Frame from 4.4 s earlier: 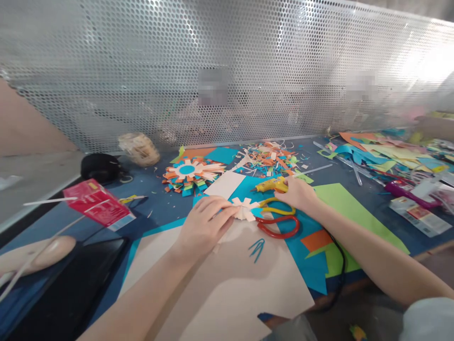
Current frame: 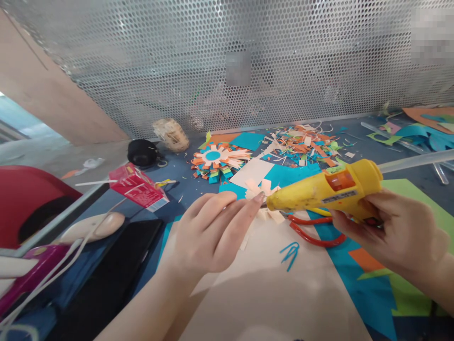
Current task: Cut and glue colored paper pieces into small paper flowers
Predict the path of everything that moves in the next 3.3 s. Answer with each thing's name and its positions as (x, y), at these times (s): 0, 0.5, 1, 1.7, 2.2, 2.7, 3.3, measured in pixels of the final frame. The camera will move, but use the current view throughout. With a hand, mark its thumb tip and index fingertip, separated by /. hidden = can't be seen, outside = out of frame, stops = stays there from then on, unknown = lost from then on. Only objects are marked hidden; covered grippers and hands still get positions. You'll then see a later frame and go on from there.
yellow hot glue gun: hidden (331, 190) (333, 179) (335, 173) (340, 171) (349, 176) (349, 176)
small cream paper flower with blue center: (264, 201) (264, 201) (264, 201) (264, 201) (264, 201) (264, 201) (300, 218)
left hand: (247, 208)/(257, 203) (245, 208)/(255, 199) (241, 205)/(250, 194) (233, 194)/(243, 181) (244, 196)/(255, 188) (252, 202)/(261, 197) (283, 233)/(286, 202)

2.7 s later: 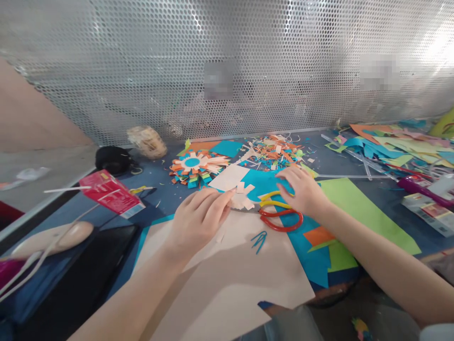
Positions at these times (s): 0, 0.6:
small cream paper flower with blue center: (241, 196) (261, 205)
left hand: (226, 199)/(233, 193) (253, 223)/(253, 197)
right hand: (280, 185)/(275, 179) (273, 200)/(265, 204)

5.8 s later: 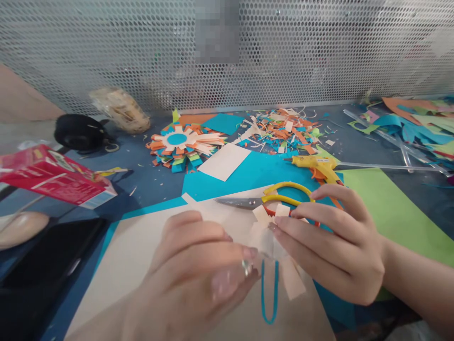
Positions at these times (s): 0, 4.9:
right hand: (291, 244)/(282, 245) (286, 260)/(278, 247)

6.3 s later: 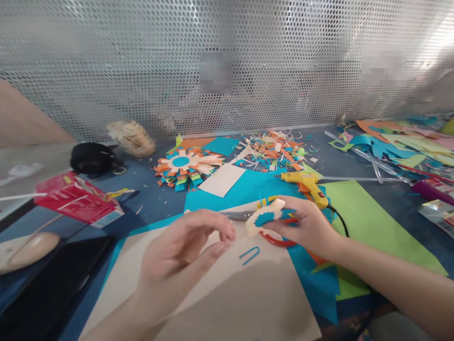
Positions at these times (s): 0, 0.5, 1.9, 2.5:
small cream paper flower with blue center: (265, 219) (260, 240) (269, 209) (282, 182)
left hand: (225, 237)/(233, 237) (231, 245)/(228, 240) (217, 229)/(206, 192) (220, 232)/(217, 217)
right hand: (263, 224)/(266, 223) (264, 243)/(263, 246) (270, 210)/(278, 216) (279, 187)/(287, 191)

